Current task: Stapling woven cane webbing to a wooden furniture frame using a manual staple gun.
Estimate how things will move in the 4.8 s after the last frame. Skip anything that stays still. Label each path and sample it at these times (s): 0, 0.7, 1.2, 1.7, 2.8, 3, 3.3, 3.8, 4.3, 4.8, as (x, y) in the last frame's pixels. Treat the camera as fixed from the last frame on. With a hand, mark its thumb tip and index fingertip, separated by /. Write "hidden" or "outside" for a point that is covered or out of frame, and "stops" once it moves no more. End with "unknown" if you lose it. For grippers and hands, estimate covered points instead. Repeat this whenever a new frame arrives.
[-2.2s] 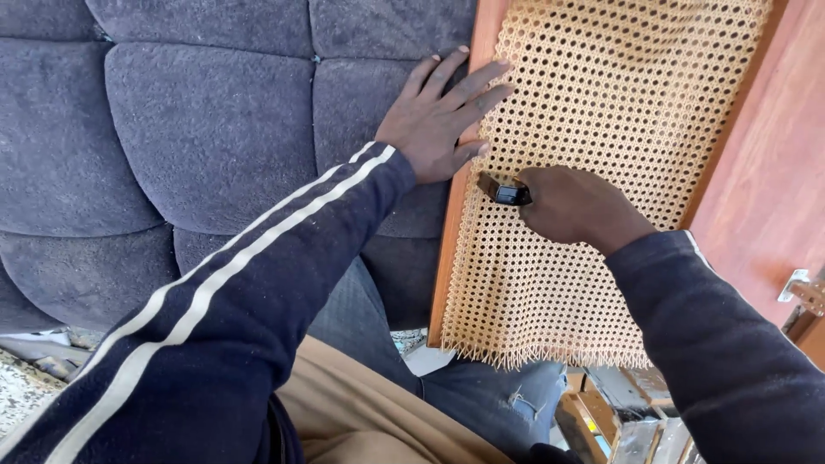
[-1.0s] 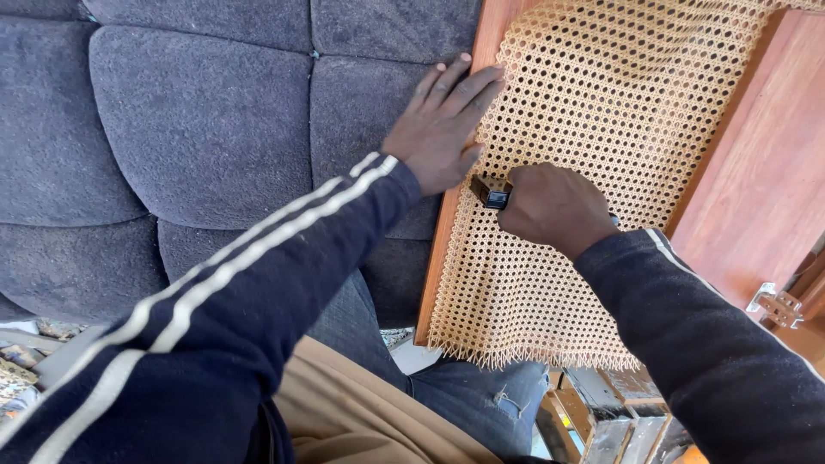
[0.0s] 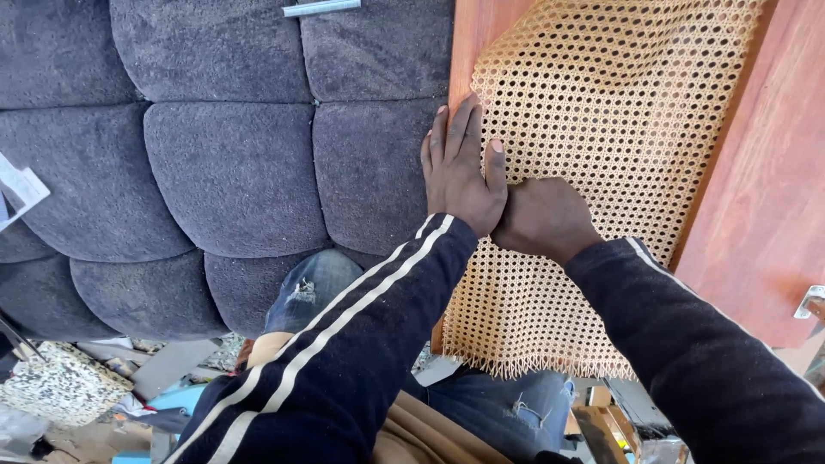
black metal staple gun: hidden (488, 215) (489, 219) (490, 211) hidden hidden hidden (489, 204) (492, 202) (491, 196)
left hand: (497, 143)/(477, 103) (491, 146)/(487, 102) (478, 164)/(488, 99) (472, 163)/(485, 94) (534, 130)/(481, 79) (528, 124)/(486, 80) (529, 125)/(487, 76) (483, 137)/(486, 82) (480, 144)/(486, 85) (476, 144)/(484, 87)
right hand: (496, 231)/(520, 217) (505, 221)/(519, 218) (500, 237)/(514, 232) (502, 227)/(515, 221) (493, 212)/(509, 205) (489, 210)/(506, 199) (493, 208)/(513, 202) (506, 212)/(518, 207) (505, 210)/(516, 216) (506, 206)/(514, 211)

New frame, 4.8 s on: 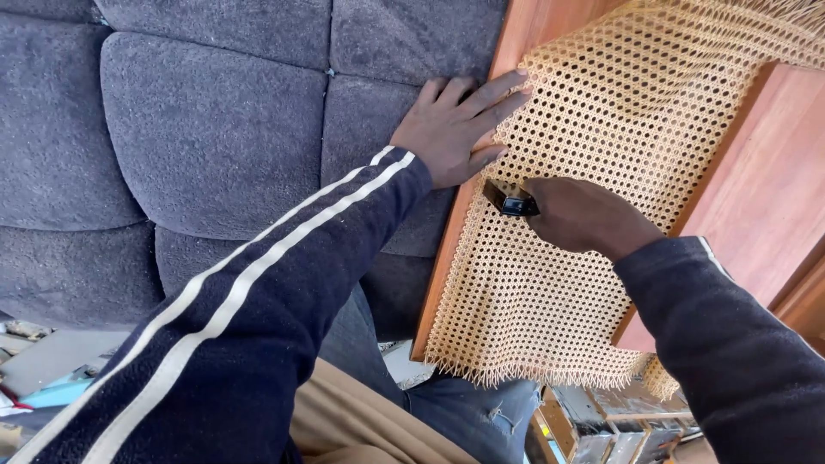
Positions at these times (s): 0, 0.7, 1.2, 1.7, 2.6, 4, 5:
left hand: (508, 147)/(528, 91) (561, 135)/(530, 81) (564, 125)/(530, 85) (563, 120)/(531, 85) (507, 136)/(528, 84) (562, 115)/(534, 77) (502, 124)/(535, 79)
right hand: (528, 214)/(535, 221) (524, 209)/(537, 213) (509, 222)/(537, 205) (511, 205)/(533, 203) (536, 203)/(544, 210) (513, 202)/(540, 199) (529, 209)/(540, 199)

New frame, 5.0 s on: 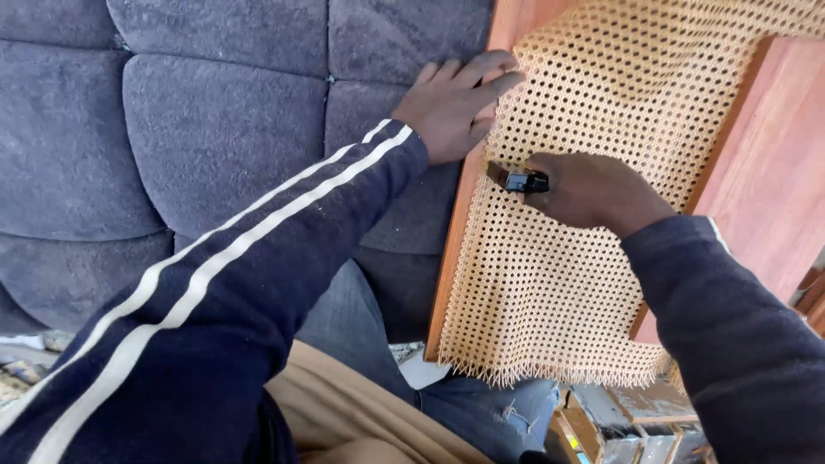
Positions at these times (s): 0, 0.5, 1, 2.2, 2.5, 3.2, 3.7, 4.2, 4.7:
black metal staple gun: (518, 180) (518, 170) hidden (517, 170) (521, 163) (518, 160) hidden hidden hidden
left hand: (493, 118)/(522, 73) (503, 125)/(520, 69) (582, 93)/(514, 59) (512, 106)/(525, 69) (505, 129)/(524, 68) (493, 124)/(521, 65) (568, 69)/(521, 67) (546, 80)/(524, 65) (546, 84)/(521, 70)
right hand: (525, 199)/(536, 189) (518, 187)/(525, 171) (521, 184)/(535, 171) (533, 184)/(551, 189) (535, 179)/(550, 184) (531, 172)/(545, 180) (535, 176)/(539, 169) (522, 181)/(551, 175) (516, 174)/(544, 167)

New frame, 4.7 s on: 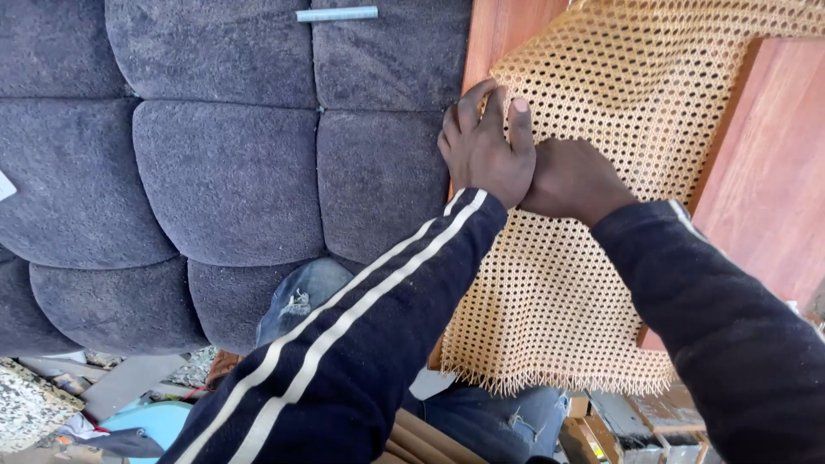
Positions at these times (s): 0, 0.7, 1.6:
left hand: (520, 106)/(502, 89) (468, 122)/(497, 92) (541, 93)/(500, 87)
right hand: (503, 190)/(534, 181) (516, 187)/(528, 193) (515, 176)/(530, 173)

